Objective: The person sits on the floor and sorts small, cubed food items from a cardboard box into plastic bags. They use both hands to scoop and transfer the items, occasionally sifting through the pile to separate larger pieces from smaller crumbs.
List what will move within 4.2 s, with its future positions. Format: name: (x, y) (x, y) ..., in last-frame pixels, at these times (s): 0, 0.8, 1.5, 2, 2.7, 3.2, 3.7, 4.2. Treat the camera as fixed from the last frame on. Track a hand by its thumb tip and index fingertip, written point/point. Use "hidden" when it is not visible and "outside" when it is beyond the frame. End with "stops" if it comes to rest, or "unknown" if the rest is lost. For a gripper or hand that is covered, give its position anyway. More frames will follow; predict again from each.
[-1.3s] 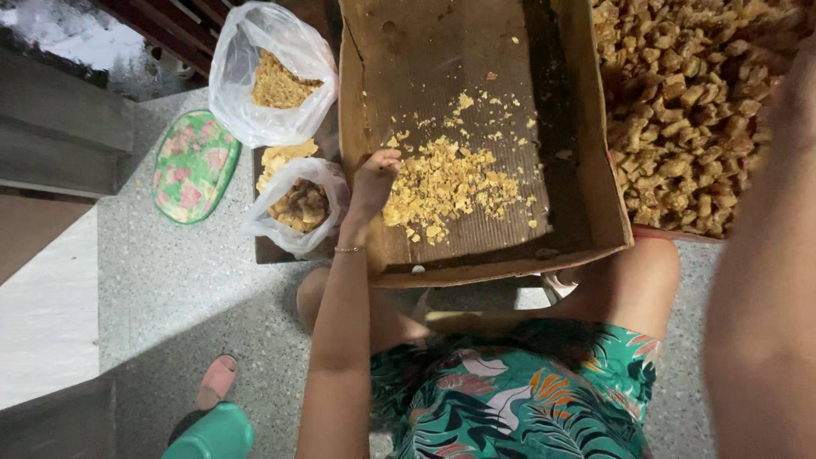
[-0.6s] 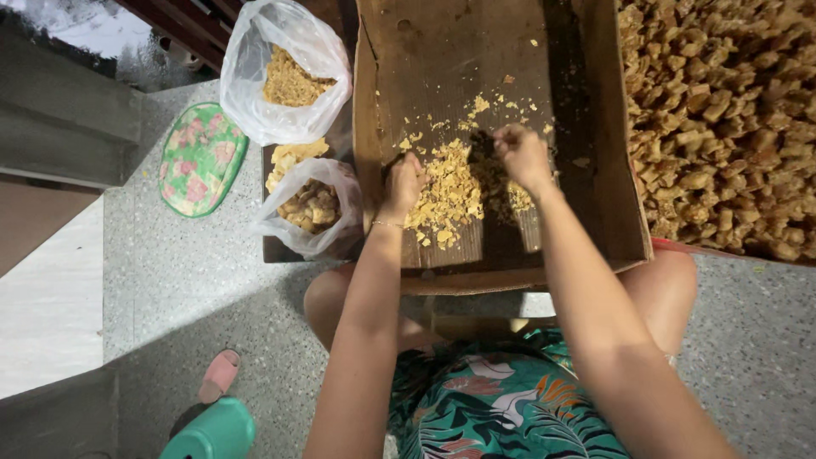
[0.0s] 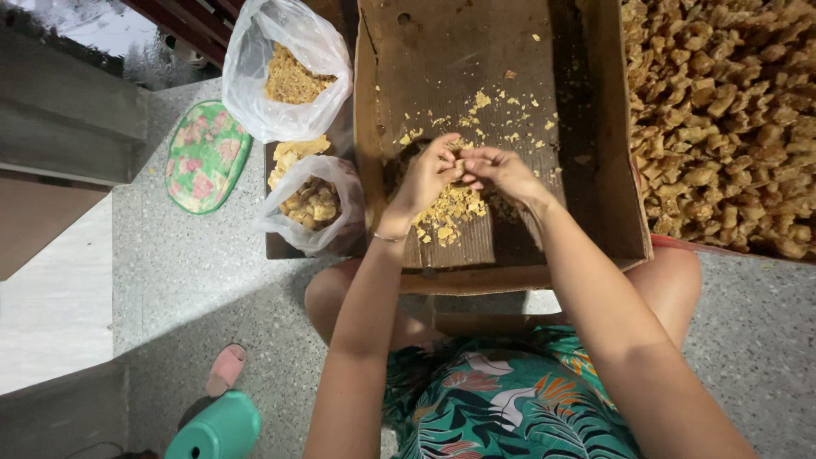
pile of yellow food crumbs: (454, 201) (454, 201) (454, 201) (454, 201) (468, 179) (478, 181) (481, 179) (477, 184)
handful of small golden food pieces: (464, 166) (512, 152) (497, 155) (533, 153) (539, 141) (543, 133) hidden hidden
left hand: (459, 163)/(460, 132) (412, 166)/(425, 177) (417, 180)/(424, 179) (432, 164)/(443, 165) (456, 153)/(458, 155) (461, 160)/(469, 157) (462, 168)/(472, 159) (466, 167)/(471, 172)
right hand: (473, 159)/(463, 157) (507, 149)/(501, 146) (493, 156)/(486, 150) (535, 130)/(525, 126) (492, 146)/(491, 138) (536, 118)/(538, 116) (516, 153)/(516, 153) (511, 175)/(515, 158)

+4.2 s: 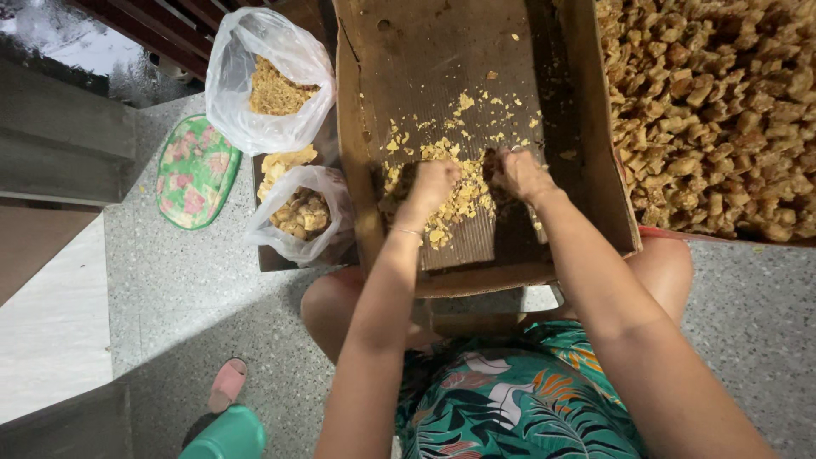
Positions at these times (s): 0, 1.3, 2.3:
pile of yellow food crumbs: (462, 191) (438, 174) (434, 180)
left hand: (454, 172)/(459, 177) (454, 194)/(458, 191) (442, 217)/(453, 212)
right hand: (498, 178)/(502, 161) (531, 126)/(516, 135) (542, 128)/(527, 131)

